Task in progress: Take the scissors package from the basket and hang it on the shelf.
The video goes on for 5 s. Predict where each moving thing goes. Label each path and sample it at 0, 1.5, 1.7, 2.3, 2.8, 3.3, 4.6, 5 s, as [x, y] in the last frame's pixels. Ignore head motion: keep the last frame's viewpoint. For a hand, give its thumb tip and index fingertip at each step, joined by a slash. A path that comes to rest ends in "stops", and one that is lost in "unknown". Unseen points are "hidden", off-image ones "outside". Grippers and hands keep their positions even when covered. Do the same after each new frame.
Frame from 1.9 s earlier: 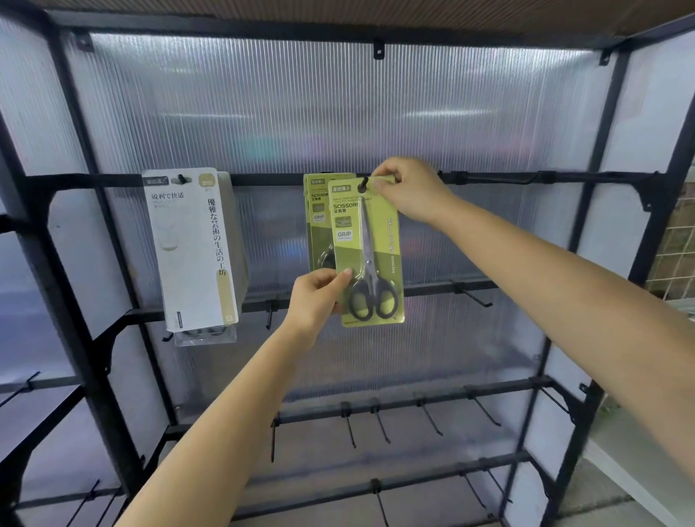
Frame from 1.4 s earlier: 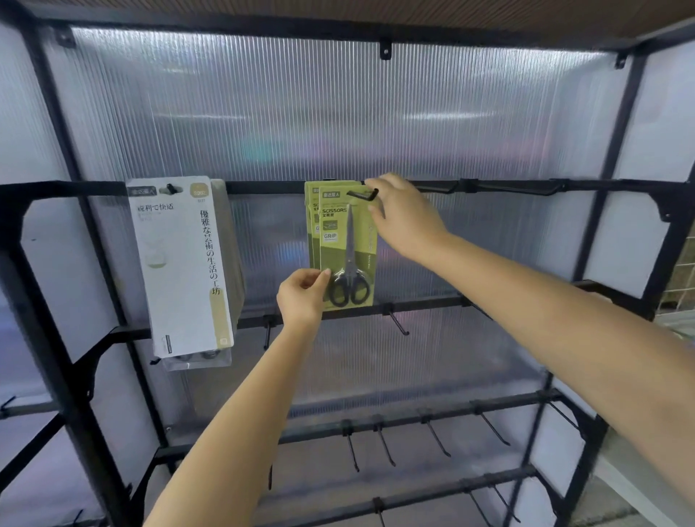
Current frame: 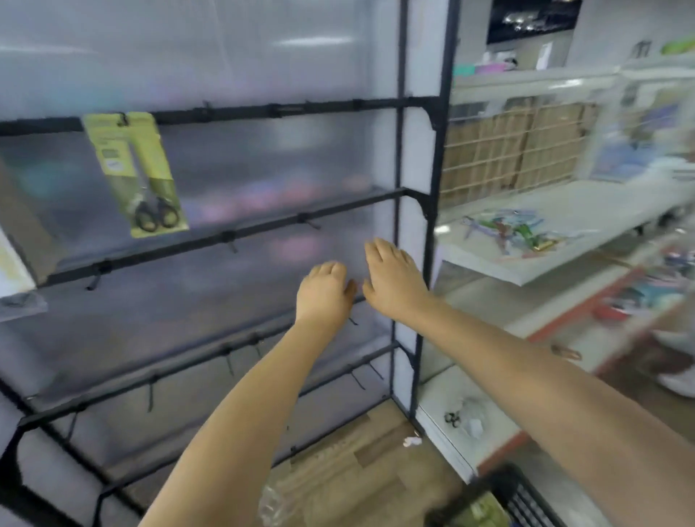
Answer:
green scissors package: hidden outside outside outside outside outside [355, 301] [239, 291]
green scissors package: hidden outside outside outside outside outside [234, 303] [151, 314]
left hand: [346, 275]/[337, 278] outside outside outside outside outside [210, 283]/[214, 300] [133, 293]/[135, 310]
right hand: [364, 278]/[369, 239] outside outside outside outside outside [334, 247]/[329, 253] [235, 238]/[244, 243]

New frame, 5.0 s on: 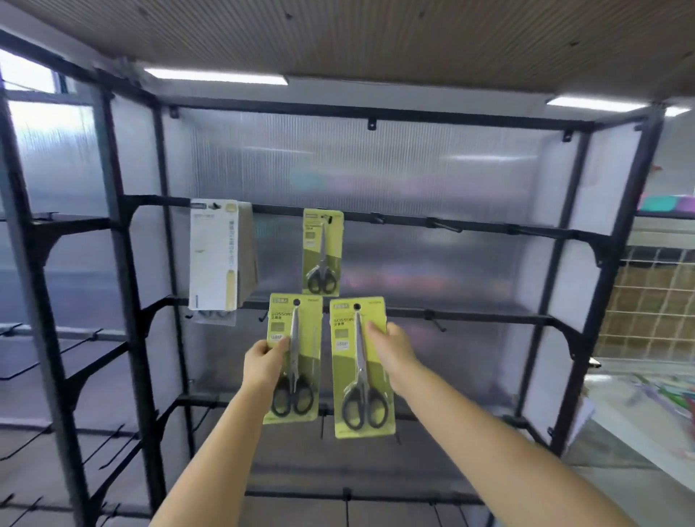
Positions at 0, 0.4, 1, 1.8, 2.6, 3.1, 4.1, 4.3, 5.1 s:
green scissors package: [362, 367] [330, 270] [320, 266] [310, 249] [287, 245] [287, 245] hidden hidden hidden
green scissors package: [293, 358] [266, 302] [274, 292] [271, 290] [318, 309] [327, 271] [322, 257] [321, 254] [320, 250]
left hand: [288, 337]/[284, 349] [262, 285]/[253, 299] [272, 275]/[269, 283] [266, 271]/[266, 280] [312, 299]/[311, 308] [310, 294]/[310, 301] [307, 272]/[307, 279] [307, 271]/[304, 279] [331, 262]/[325, 261]
right hand: [371, 321]/[375, 325] [344, 234]/[342, 241] [339, 233]/[346, 239] [331, 229]/[334, 242] [333, 262]/[334, 263] [342, 218]/[343, 217] [334, 234]/[341, 209] [330, 240]/[339, 209] [360, 257]/[365, 232]

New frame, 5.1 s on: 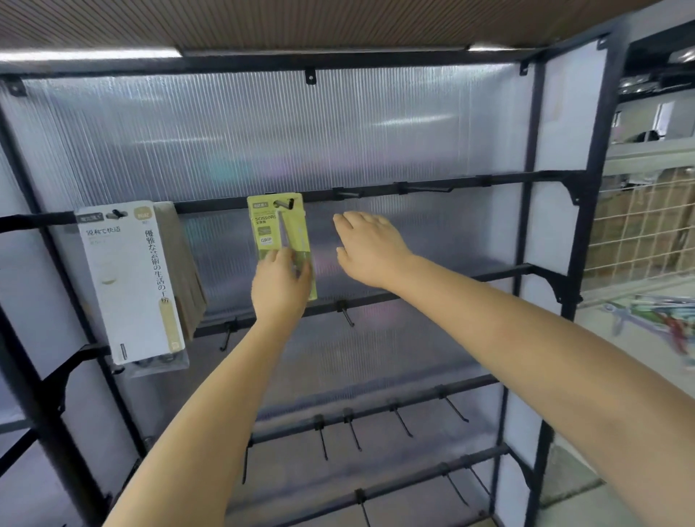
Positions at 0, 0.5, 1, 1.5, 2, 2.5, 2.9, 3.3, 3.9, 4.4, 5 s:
green scissors package: hidden hidden outside outside outside outside outside outside outside outside [433, 437]
green scissors package: hidden hidden hidden hidden hidden outside outside outside outside [643, 380] [316, 420]
left hand: [302, 259]/[293, 258] [520, 406]/[493, 373] outside outside outside outside outside outside outside [623, 340]/[631, 368] [300, 382]/[297, 411]
right hand: [339, 245]/[337, 211] [566, 434]/[569, 398] outside unknown

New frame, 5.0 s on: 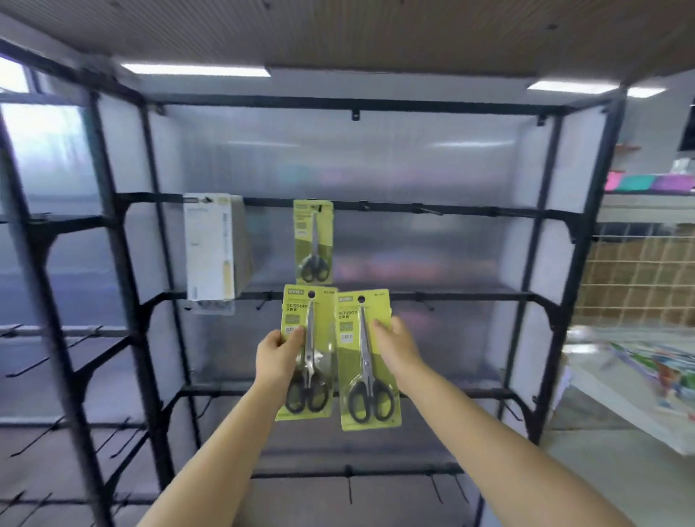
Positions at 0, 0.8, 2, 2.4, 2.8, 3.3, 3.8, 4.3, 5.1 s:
green scissors package: [366, 359] [315, 250] [303, 238] [296, 235] [276, 233] [276, 233] [276, 233] hidden hidden
green scissors package: [306, 352] [261, 284] [263, 277] [274, 280] [309, 295] [320, 260] [319, 256] [311, 245] [309, 242]
left hand: [301, 326]/[295, 344] [258, 264]/[246, 279] [260, 258]/[262, 266] [269, 262]/[269, 271] [308, 277]/[307, 285] [311, 284]/[308, 290] [304, 270]/[302, 279] [296, 256]/[297, 268] [293, 256]/[287, 248]
right hand: [379, 319]/[382, 320] [331, 220]/[337, 223] [326, 221]/[334, 227] [325, 223]/[335, 220] [330, 252]/[331, 257] [327, 209]/[329, 213] [331, 203]/[333, 203] [326, 220]/[329, 200] [331, 239]/[334, 208]

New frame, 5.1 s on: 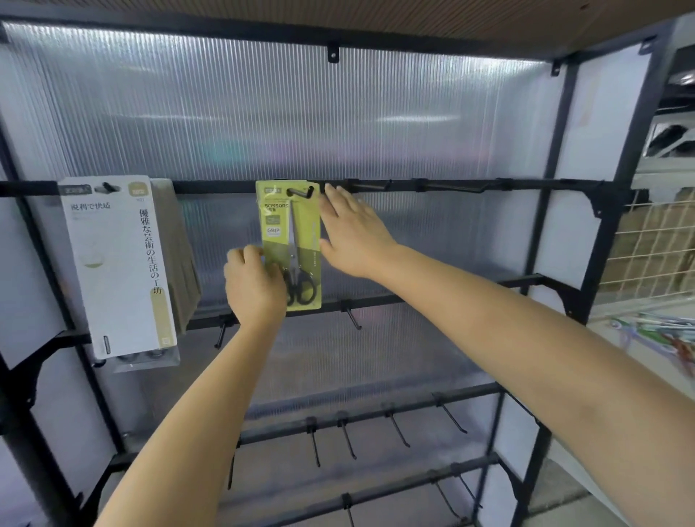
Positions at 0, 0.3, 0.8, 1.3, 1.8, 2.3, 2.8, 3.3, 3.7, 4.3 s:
left hand: [266, 266]/[255, 254] [351, 300]/[340, 300] outside outside outside outside outside outside outside outside
right hand: [324, 236]/[322, 190] [381, 276]/[383, 232] outside unknown

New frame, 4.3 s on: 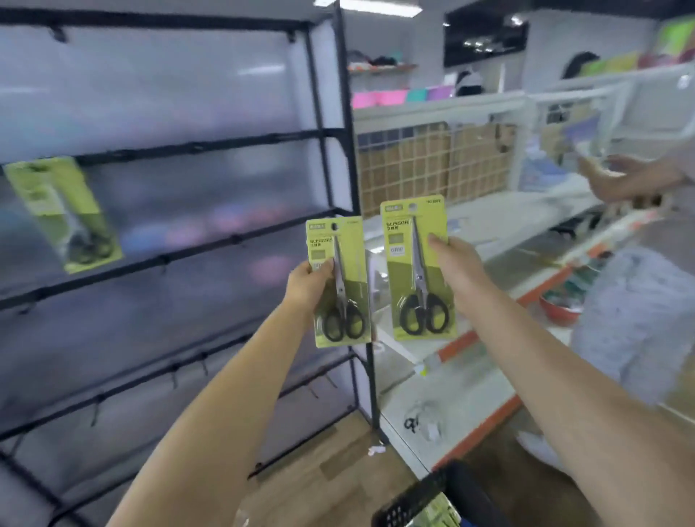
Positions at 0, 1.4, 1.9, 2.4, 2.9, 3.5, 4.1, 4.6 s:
green scissors package: [418, 268] outside outside outside outside outside stops
green scissors package: [339, 281] outside outside outside outside [54, 268] [45, 225] [51, 226]
left hand: [331, 260]/[334, 269] outside outside outside outside [59, 260]/[57, 267] [49, 252]/[46, 258] [46, 250]/[54, 253]
right hand: [431, 232]/[425, 236] [54, 175]/[72, 200] [69, 189]/[79, 210] [66, 185]/[88, 187] [65, 189]/[81, 181] [52, 207]/[58, 209] [36, 154]/[43, 154] [49, 161]/[57, 162]

